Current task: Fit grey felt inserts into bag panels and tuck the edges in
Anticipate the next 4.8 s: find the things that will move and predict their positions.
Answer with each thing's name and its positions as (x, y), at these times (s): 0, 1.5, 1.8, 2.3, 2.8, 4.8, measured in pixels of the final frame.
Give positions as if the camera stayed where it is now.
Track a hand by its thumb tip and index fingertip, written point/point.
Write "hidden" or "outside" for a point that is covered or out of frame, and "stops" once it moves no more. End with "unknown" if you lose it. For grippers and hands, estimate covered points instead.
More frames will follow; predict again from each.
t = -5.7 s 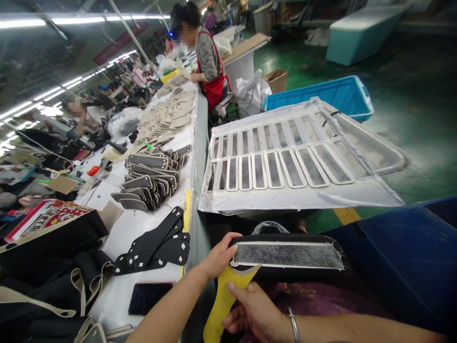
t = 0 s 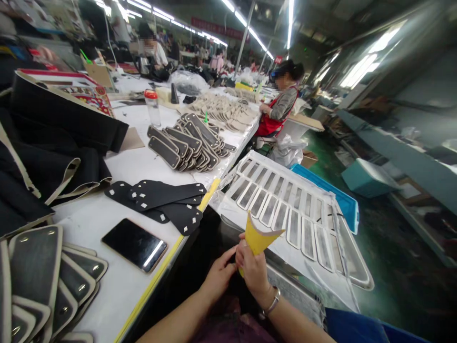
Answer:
yellow forked tucking tool: hidden (243, 236) (250, 234) (260, 239) (246, 241) (264, 234)
black bag panel with grey felt insert: (280, 289) (271, 272) (281, 273) (287, 286) (283, 283) (289, 295)

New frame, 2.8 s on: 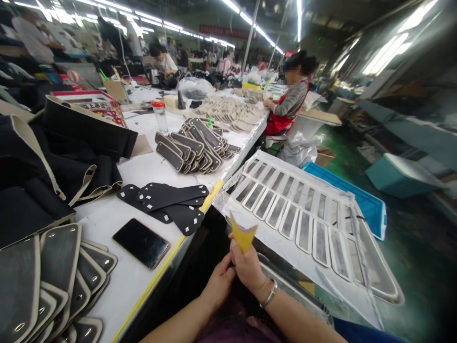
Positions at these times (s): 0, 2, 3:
yellow forked tucking tool: (243, 241) (261, 235) (225, 253)
black bag panel with grey felt insert: (280, 286) (285, 298) (286, 289)
right hand: (235, 242)/(234, 237) (251, 231)/(249, 229) (233, 264)/(228, 249)

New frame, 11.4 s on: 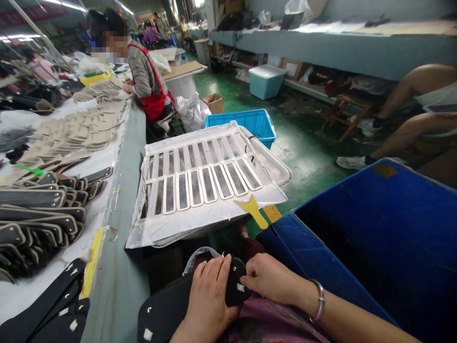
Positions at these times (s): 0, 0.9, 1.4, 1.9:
black bag panel with grey felt insert: (193, 300) (183, 314) (183, 311) (176, 304)
left hand: (232, 296)/(232, 258) (116, 336)/(126, 315) (131, 331)/(135, 307) (133, 334)/(134, 307)
right hand: (245, 279)/(258, 288) (173, 338)/(153, 300) outside/(138, 304) (158, 341)/(137, 305)

